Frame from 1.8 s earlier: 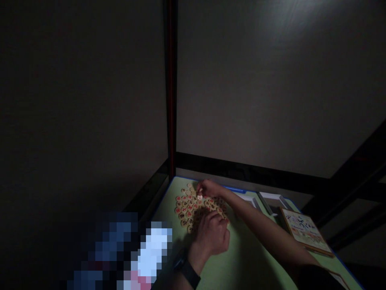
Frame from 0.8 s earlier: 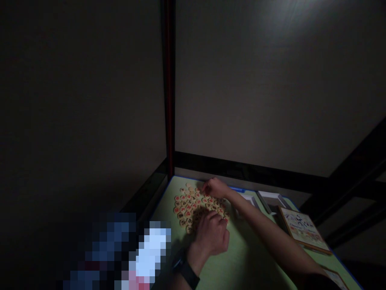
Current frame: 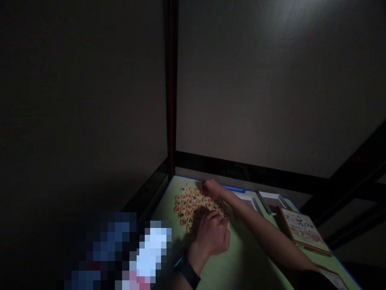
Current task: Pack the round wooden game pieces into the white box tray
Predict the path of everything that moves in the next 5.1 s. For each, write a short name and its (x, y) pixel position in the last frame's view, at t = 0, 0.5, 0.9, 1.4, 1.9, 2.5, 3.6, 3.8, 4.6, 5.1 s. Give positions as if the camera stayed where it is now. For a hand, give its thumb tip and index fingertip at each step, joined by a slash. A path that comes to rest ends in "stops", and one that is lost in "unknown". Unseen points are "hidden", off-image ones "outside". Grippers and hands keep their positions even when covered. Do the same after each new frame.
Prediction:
left hand: (224, 230)/(225, 229) (224, 230)/(225, 229) (224, 230)/(225, 228) (214, 214)/(215, 212) (182, 188)/(186, 186) (192, 185)/(195, 183) (192, 185)/(194, 188) unknown
right hand: (205, 192)/(200, 194) (204, 188)/(200, 189) (202, 189)/(199, 190) (198, 187)/(193, 189) (197, 185)/(190, 185) (207, 187)/(202, 190) (202, 187)/(196, 187) (196, 192)/(192, 194) (198, 195)/(193, 199) (211, 189)/(202, 183)

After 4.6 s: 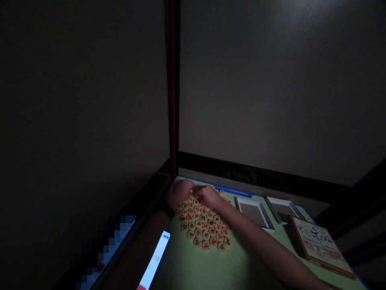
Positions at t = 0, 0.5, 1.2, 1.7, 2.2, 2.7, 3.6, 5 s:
white box tray: (254, 214) (254, 214) (254, 214) (254, 214) (254, 214) (254, 216) (266, 284) outside
left hand: (192, 191)/(192, 194) (188, 192)/(190, 196) (191, 200)/(191, 199) (253, 274)/(254, 253) (240, 256)/(237, 235) (235, 246)/(236, 232) (232, 238)/(233, 224) (243, 248)/(243, 246)
right hand: (201, 198)/(196, 201) (215, 192)/(206, 185) (212, 198)/(210, 192) (240, 212)/(233, 210) outside (252, 236)/(247, 219) outside (258, 216)/(252, 218)

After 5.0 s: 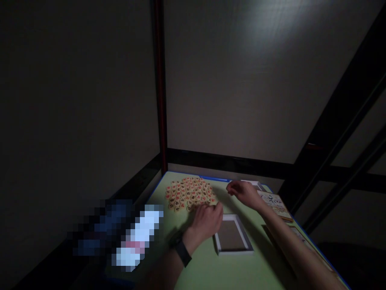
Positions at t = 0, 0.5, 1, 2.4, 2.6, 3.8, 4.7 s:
round wooden game piece: hidden (206, 182) (203, 177) (215, 207) (218, 219) stops
left hand: (219, 211)/(219, 211) (218, 214)/(218, 210) (215, 218)/(218, 213) (209, 208)/(210, 209) (210, 213)/(212, 217) (215, 221)/(213, 214) (212, 212)/(213, 218)
right hand: (230, 188)/(226, 191) (210, 184)/(207, 185) (205, 179)/(202, 179) (220, 211)/(217, 212) (219, 222)/(215, 221) (225, 219)/(220, 218) (217, 222)/(213, 217)

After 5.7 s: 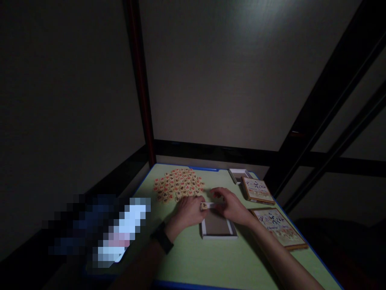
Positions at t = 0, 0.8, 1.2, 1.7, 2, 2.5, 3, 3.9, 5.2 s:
round wooden game piece: hidden hidden hidden hidden hidden hidden hidden (193, 173) (209, 196)
left hand: (205, 210)/(203, 206) (205, 209)/(203, 207) (205, 210)/(203, 207) (205, 208)/(202, 204) (204, 209)/(202, 204) (203, 209)/(202, 205) (204, 209)/(203, 205) (209, 212)/(204, 205) (208, 193)/(205, 193)
right hand: (219, 207)/(211, 194) (218, 209)/(208, 196) (218, 209)/(208, 198) (217, 208)/(207, 199) (216, 207)/(208, 200) (203, 184)/(200, 182) (204, 184)/(201, 181) (196, 178)/(193, 178) (210, 199)/(206, 194)

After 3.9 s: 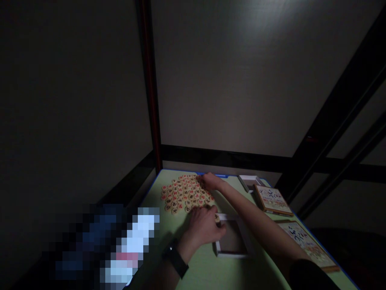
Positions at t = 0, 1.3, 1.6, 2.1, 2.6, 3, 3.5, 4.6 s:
round wooden game piece: (201, 180) (224, 209) (224, 210) (219, 217) (220, 218) stops
left hand: (223, 225)/(216, 217) (223, 205)/(218, 204) (223, 204)/(217, 206) (215, 222)/(220, 218) (213, 221)/(218, 216) (213, 220)/(218, 217) (214, 221)/(218, 217) (221, 219)/(219, 211)
right hand: (205, 186)/(201, 185) (225, 212)/(220, 206) (225, 213)/(220, 206) (227, 223)/(220, 223) (225, 220)/(218, 217) (226, 221)/(219, 217) (228, 223)/(220, 218) (224, 204)/(219, 205)

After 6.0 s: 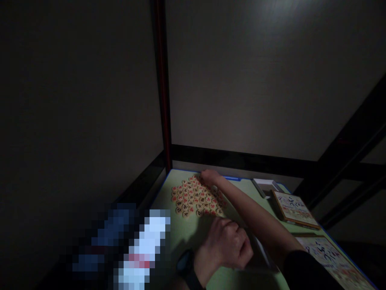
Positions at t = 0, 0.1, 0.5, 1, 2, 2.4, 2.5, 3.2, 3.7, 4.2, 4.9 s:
small bunch of round wooden game pieces: (200, 177) (199, 178) (196, 187) (196, 202) (195, 202) (226, 202) (233, 209) (240, 219) (241, 215) (238, 219) (238, 219)
left hand: (246, 244)/(241, 242) (245, 242)/(240, 241) (251, 252)/(246, 251) (258, 266)/(252, 269) (273, 289)/(258, 287) (237, 224)/(240, 233) (234, 214)/(235, 217) (246, 221)/(240, 215) (241, 213)/(239, 212) (242, 213)/(238, 219) (247, 217)/(241, 221)
right hand: (202, 184)/(201, 181) (202, 186)/(200, 182) (199, 193)/(199, 192) (204, 212)/(197, 212) (198, 212)/(196, 210) (226, 209)/(224, 207) (234, 214)/(233, 213) (241, 225)/(238, 219) (245, 222)/(242, 214) (241, 223)/(236, 215) (240, 224)/(238, 220)

